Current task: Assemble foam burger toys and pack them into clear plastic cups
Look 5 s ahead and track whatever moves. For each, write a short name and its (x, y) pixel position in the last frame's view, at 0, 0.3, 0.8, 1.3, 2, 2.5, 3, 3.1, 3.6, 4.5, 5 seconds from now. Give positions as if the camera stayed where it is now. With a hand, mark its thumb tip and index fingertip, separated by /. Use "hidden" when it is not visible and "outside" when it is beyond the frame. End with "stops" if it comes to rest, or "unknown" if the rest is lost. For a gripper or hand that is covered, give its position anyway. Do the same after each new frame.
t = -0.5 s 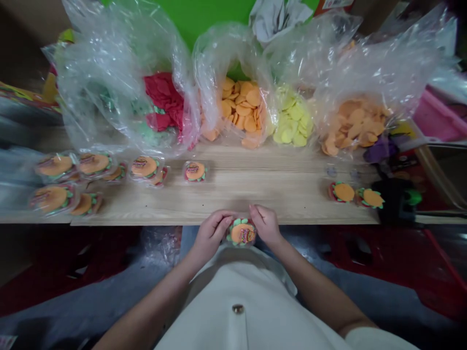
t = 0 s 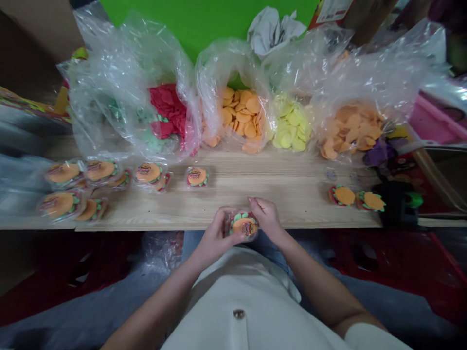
foam burger toy in clear plastic cup: (244, 226) (242, 213) (242, 208) (245, 221) (243, 234) (237, 265) (235, 256) (237, 248) (241, 216) (241, 228) (231, 272)
left hand: (241, 225)/(239, 214) (245, 216)/(234, 205) (243, 208)/(229, 198) (241, 219)/(236, 205) (227, 234)/(229, 231) (230, 249)/(230, 248) (236, 253)/(232, 244) (239, 245)/(231, 234) (238, 214)/(227, 209) (237, 219)/(237, 215) (233, 260)/(239, 258)
right hand: (250, 200)/(257, 215) (258, 192)/(254, 206) (259, 195)/(253, 208) (250, 190)/(257, 205) (257, 211)/(258, 227) (244, 239)/(249, 254) (236, 227)/(240, 241) (238, 217)/(241, 230) (257, 200)/(255, 214) (249, 209)/(254, 221) (241, 262)/(244, 267)

